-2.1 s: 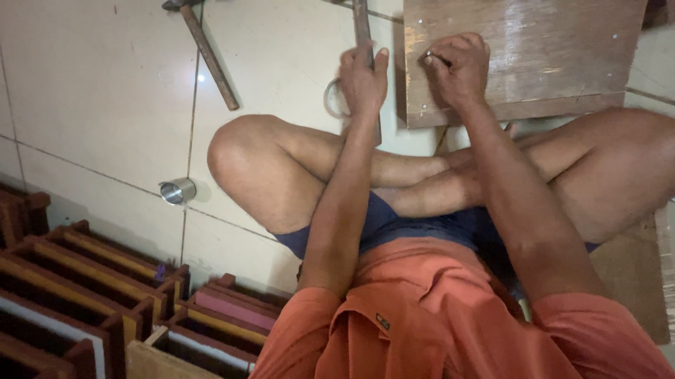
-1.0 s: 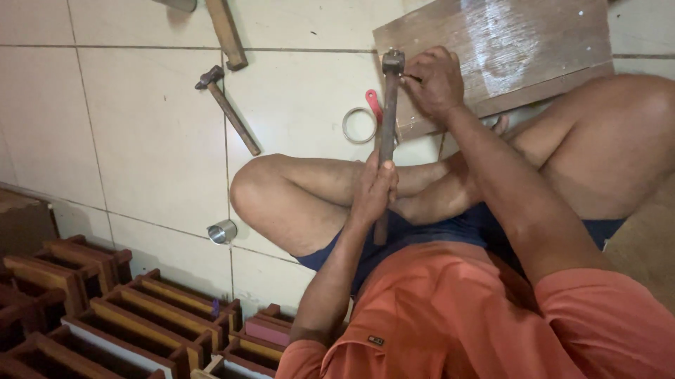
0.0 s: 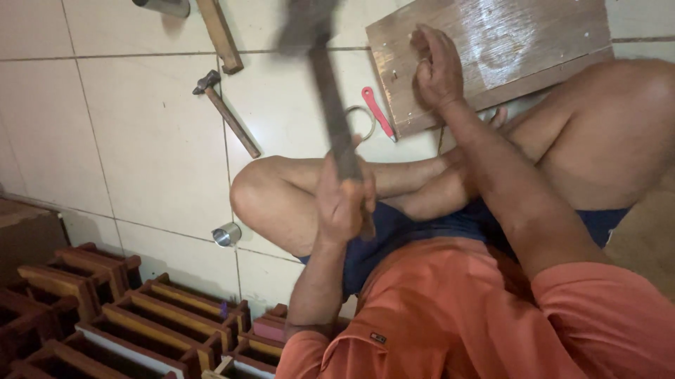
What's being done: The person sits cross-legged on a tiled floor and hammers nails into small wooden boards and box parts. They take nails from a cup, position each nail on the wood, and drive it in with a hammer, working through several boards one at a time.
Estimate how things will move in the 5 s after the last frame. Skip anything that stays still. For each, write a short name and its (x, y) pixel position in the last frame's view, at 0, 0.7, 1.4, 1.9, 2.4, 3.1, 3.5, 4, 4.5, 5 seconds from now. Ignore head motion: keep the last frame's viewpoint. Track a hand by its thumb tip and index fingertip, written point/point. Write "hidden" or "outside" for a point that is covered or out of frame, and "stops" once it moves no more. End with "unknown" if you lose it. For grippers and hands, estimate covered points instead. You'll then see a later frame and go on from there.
large hammer with dark wooden handle: (332, 105) (236, 186) (294, 195) (227, 315) (204, 307) (341, 148) (235, 303) (360, 121) (299, 73) (342, 72)
left hand: (346, 185)/(353, 143) (326, 217)/(345, 192) (358, 174)/(365, 165) (329, 212)/(337, 195) (301, 230)/(320, 225) (367, 163)/(374, 180) (309, 223)/(336, 221) (363, 149)/(372, 144) (295, 142)/(307, 119) (325, 98)/(319, 94)
right hand: (426, 62)/(420, 26) (425, 56)/(420, 26) (425, 67)/(419, 31) (424, 60)/(417, 25) (425, 59)/(418, 20) (425, 59)/(418, 20) (425, 58)/(417, 19) (426, 62)/(418, 27) (426, 63)/(417, 29) (433, 38)/(428, 3)

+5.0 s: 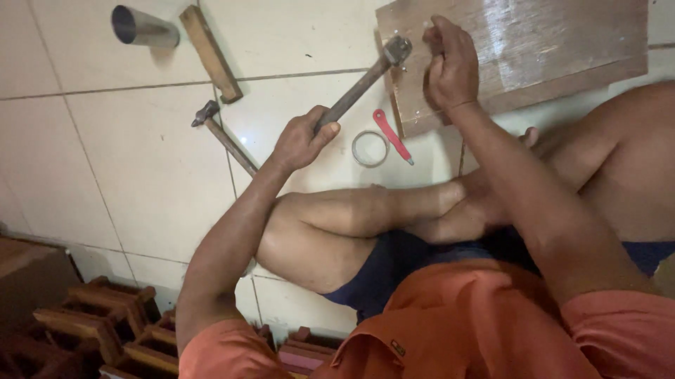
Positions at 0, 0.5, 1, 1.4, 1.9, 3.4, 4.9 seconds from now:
large hammer with dark wooden handle: (350, 97) (330, 160) (357, 94) (351, 83) (333, 76) (314, 115) (329, 114)
left hand: (335, 127)/(328, 119) (334, 147)/(334, 136) (319, 141)/(316, 120) (338, 113)/(328, 114) (329, 105)/(318, 108) (315, 139)/(294, 133) (327, 138)/(304, 135)
right hand: (442, 54)/(436, 19) (445, 61)/(439, 23) (445, 60)/(441, 23) (446, 60)/(441, 24) (437, 55)/(433, 18) outside outside

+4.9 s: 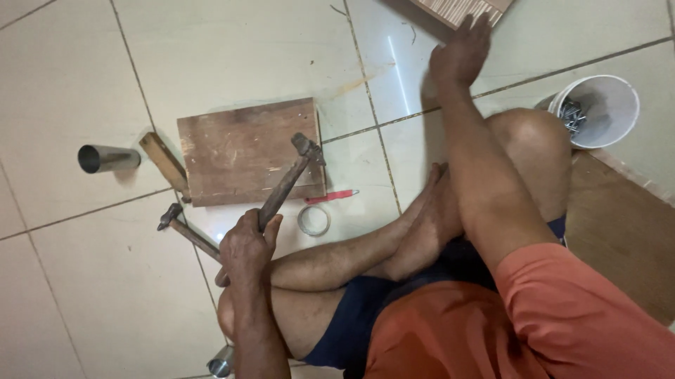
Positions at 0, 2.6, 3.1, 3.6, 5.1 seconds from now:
large hammer with dark wooden handle: (276, 198) (366, 96) (378, 158) (370, 202) (385, 187)
light plywood box with pale scored lines: (462, 11) hidden hidden (435, 29) hidden
left hand: (278, 217)/(259, 220) (376, 132)/(369, 132) (383, 178)/(382, 194) (377, 207)/(382, 214) (399, 200)/(401, 209)

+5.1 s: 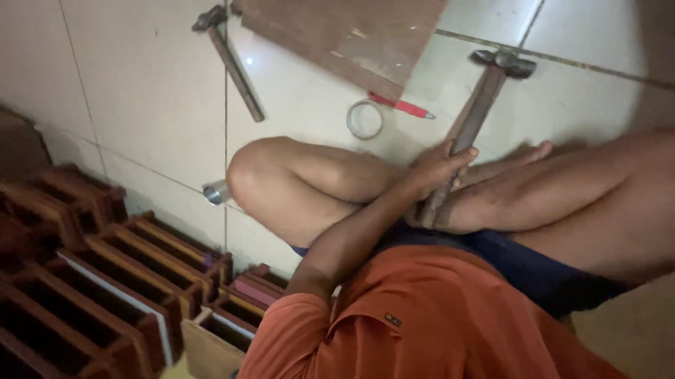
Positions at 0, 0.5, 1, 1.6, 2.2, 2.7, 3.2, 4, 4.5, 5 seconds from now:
large hammer with dark wooden handle: (469, 126) (479, 125) (488, 118) (454, 137) (450, 150) (450, 150) (446, 148) (437, 138) (428, 161) (432, 136)
left hand: (475, 150)/(468, 159) (500, 140)/(491, 145) (510, 137)/(494, 131) (473, 150)/(468, 131) (464, 158)/(464, 145) (467, 151)/(466, 140) (461, 147)/(460, 136) (455, 126)/(451, 126) (458, 125)/(458, 120) (449, 125)/(445, 124)

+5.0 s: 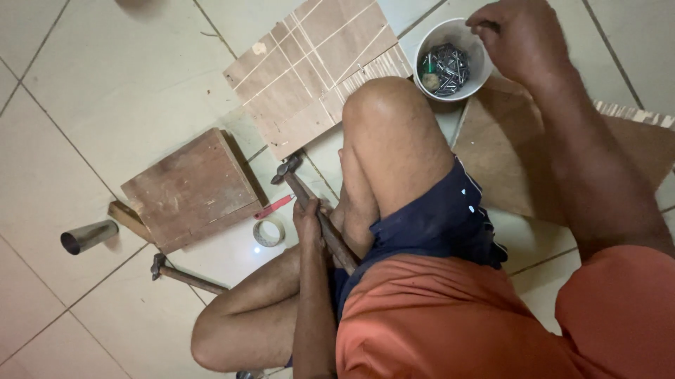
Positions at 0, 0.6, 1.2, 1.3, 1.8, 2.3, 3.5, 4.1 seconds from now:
large hammer with dark wooden handle: (313, 211) (312, 210) (313, 208) (314, 208) (314, 209) (313, 209) (322, 206) (297, 211)
left hand: (313, 197)/(314, 198) (314, 197)/(313, 199) (315, 196)/(315, 198) (315, 196)/(316, 198) (315, 196)/(315, 197) (314, 197)/(314, 198) (323, 194)/(324, 192) (302, 205)/(290, 199)
right hand: (477, 28)/(471, 25) (463, 30)/(456, 22) (453, 68)/(453, 68) (455, 68)/(456, 69) (463, 49)/(454, 43) (470, 31)/(460, 31) (297, 112)/(300, 109) (294, 119)/(295, 120)

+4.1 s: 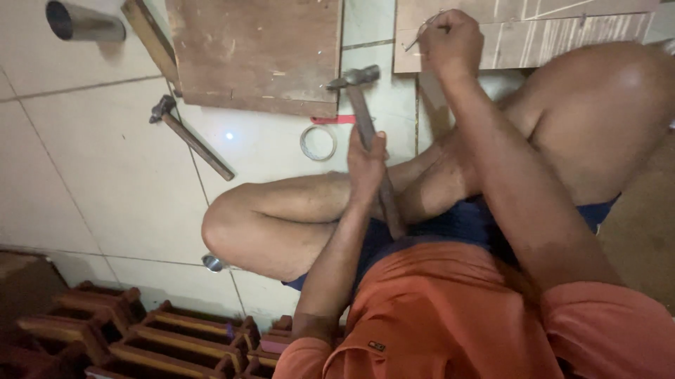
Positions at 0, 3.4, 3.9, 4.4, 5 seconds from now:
large hammer with dark wooden handle: (368, 137) (349, 153) (372, 152) (374, 146) (374, 144)
long metal nail: (413, 43) (396, 55) stops
left hand: (381, 134)/(366, 119) (357, 147)/(342, 124) (379, 146)/(362, 124) (383, 135)/(368, 115) (382, 133)/(366, 112)

